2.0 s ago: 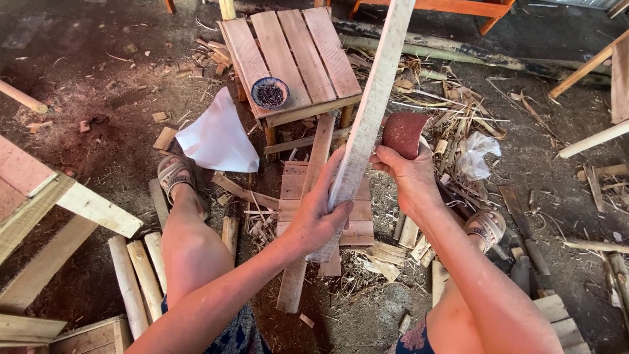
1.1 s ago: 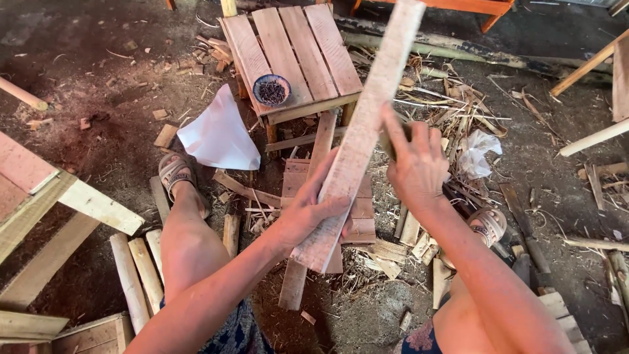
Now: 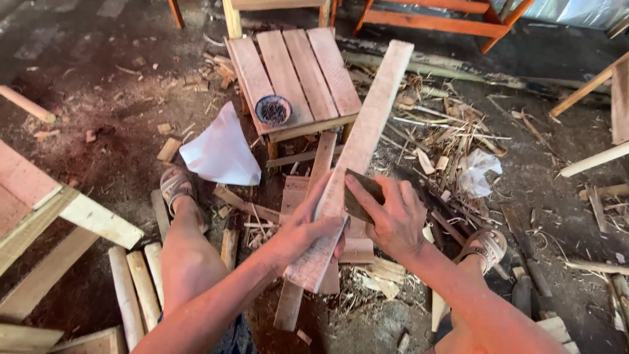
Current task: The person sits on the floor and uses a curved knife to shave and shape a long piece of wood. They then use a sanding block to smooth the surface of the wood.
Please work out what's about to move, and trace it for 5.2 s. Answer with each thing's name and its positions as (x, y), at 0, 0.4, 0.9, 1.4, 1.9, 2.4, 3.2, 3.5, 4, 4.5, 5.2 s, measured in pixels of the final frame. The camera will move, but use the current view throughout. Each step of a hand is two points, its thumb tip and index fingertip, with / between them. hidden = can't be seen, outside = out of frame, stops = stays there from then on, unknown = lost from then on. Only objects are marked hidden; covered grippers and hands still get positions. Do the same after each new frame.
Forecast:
long pale wooden slat with dark stains: (355, 160) (361, 171) (333, 224) (311, 284) (316, 314) (301, 286) (310, 219) (322, 195) (361, 175) (302, 137) (288, 143)
reddish-brown piece of sandpaper: (363, 195) (371, 181) (402, 172) (468, 181) (494, 181) (482, 191) (478, 196) (420, 187) (394, 159) (316, 145) (340, 156)
left hand: (340, 226)/(336, 172) (342, 233)/(341, 180) (308, 285)/(315, 230) (295, 330)/(297, 286) (296, 329)/(304, 305) (270, 303)/(287, 264) (292, 179)/(302, 172) (314, 151)/(317, 166) (362, 104)/(359, 85) (286, 93)/(297, 82) (208, 57)/(258, 91)
right hand: (380, 203)/(349, 177) (380, 178)/(356, 168) (404, 178)/(403, 149) (456, 196)/(466, 189) (479, 197)/(483, 197) (467, 203)/(484, 193) (496, 194)/(463, 190) (423, 182)/(412, 175) (397, 175)/(396, 159) (301, 152)/(315, 119) (351, 154)/(339, 148)

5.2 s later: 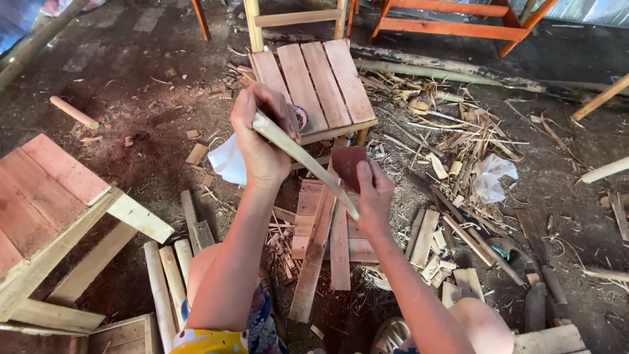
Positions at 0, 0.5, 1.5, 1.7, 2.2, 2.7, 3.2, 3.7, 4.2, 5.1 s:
long pale wooden slat with dark stains: (303, 157) (312, 155) (321, 154) (323, 154) (324, 149) (316, 150) (294, 152) (301, 155) (297, 153) (294, 157)
reddish-brown piece of sandpaper: (349, 165) (362, 171) (364, 170) (365, 170) (371, 171) (345, 190) (335, 188) (339, 192) (336, 188) (331, 190)
left hand: (241, 92)/(279, 115) (255, 88)/(306, 108) (274, 93)/(325, 110) (280, 95)/(330, 114) (285, 93)/(327, 113) (275, 94)/(311, 113) (245, 97)/(284, 115) (256, 101)/(294, 122) (253, 100)/(291, 121) (245, 103)/(285, 124)
right hand: (358, 163)/(348, 158) (352, 184)/(352, 167) (354, 184)/(349, 182) (356, 187)/(352, 184) (366, 184)/(367, 191) (341, 198)/(348, 182) (330, 200)/(338, 183) (340, 199)/(341, 183) (340, 195)/(338, 180) (329, 202)/(334, 184)

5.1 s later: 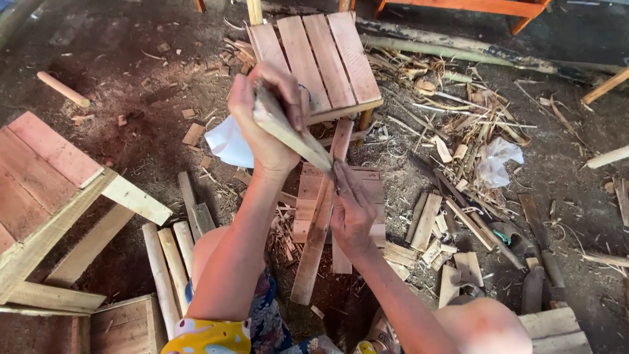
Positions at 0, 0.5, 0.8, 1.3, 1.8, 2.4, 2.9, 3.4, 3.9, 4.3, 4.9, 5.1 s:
long pale wooden slat with dark stains: (297, 140) (299, 136) (292, 137) (297, 136) (296, 136) (298, 136) (296, 138) (295, 136) (308, 126) (300, 123) (316, 128) (314, 129)
reddish-brown piece of sandpaper: (334, 175) (331, 173) (334, 177) (342, 178) (350, 192) (346, 182) (356, 193) (362, 195) (344, 145) (332, 149) (342, 153) (344, 151)
left hand: (241, 78)/(286, 102) (247, 72)/(291, 100) (232, 73)/(277, 98) (232, 70)/(276, 92) (223, 65)/(267, 87) (219, 71)/(260, 88) (212, 71)/(253, 87) (207, 71)/(247, 85) (249, 56)/(263, 38) (256, 62)/(280, 63) (266, 68)/(290, 67) (262, 68)/(284, 71)
right hand: (333, 187)/(337, 168) (331, 182)/(335, 164) (333, 187)/(336, 171) (339, 185)/(347, 169) (352, 196)/(355, 178) (345, 193)/(348, 175) (353, 198)/(356, 183) (364, 199)/(359, 213) (346, 161)/(347, 139) (332, 154)/(335, 137) (334, 156)/(341, 133) (335, 169)/(353, 138)

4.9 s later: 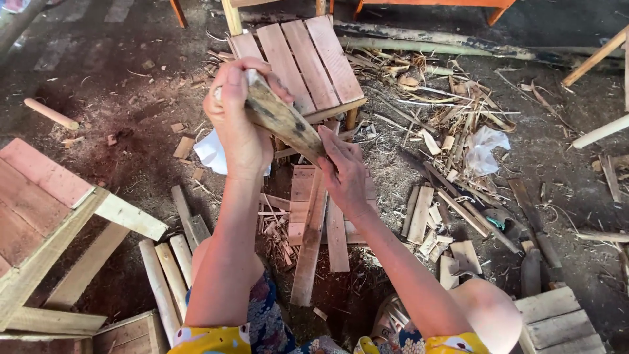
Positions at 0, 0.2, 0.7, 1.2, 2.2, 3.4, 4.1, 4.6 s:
long pale wooden slat with dark stains: (293, 128) (292, 129) (278, 123) (257, 109) (281, 125) (300, 130) (295, 128) (289, 128)
reddish-brown piece of sandpaper: (327, 152) (329, 151) (323, 144) (283, 112) (304, 134) (327, 162) (350, 182) (357, 191)
left hand: (238, 74)/(263, 72) (235, 74)/(258, 76) (234, 76)/(255, 80) (241, 73)/(265, 69) (237, 86)/(268, 86) (241, 78)/(262, 83) (223, 73)/(246, 80) (211, 76)/(234, 79)
right hand: (320, 156)/(325, 133) (322, 168)/(336, 137) (308, 150)/(324, 115) (255, 127)/(276, 92) (305, 143)/(303, 117) (322, 167)/(333, 147) (346, 184)/(352, 169) (354, 197)/(361, 182)

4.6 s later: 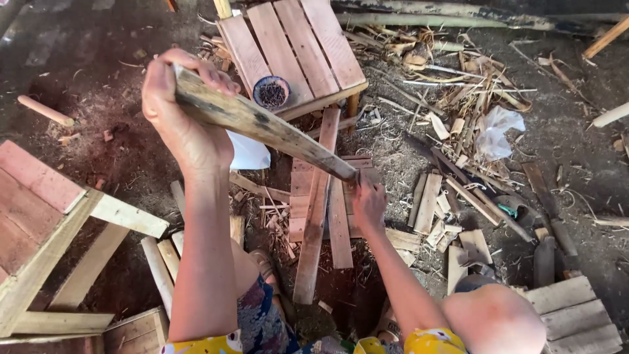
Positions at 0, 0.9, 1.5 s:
long pale wooden slat with dark stains: (265, 124) (256, 129) (252, 137)
left hand: (164, 68)/(195, 70) (148, 78)/(180, 83) (143, 92)/(175, 102)
right hand: (354, 186)/(361, 170) (347, 176)/(353, 156) (347, 176)/(350, 160)

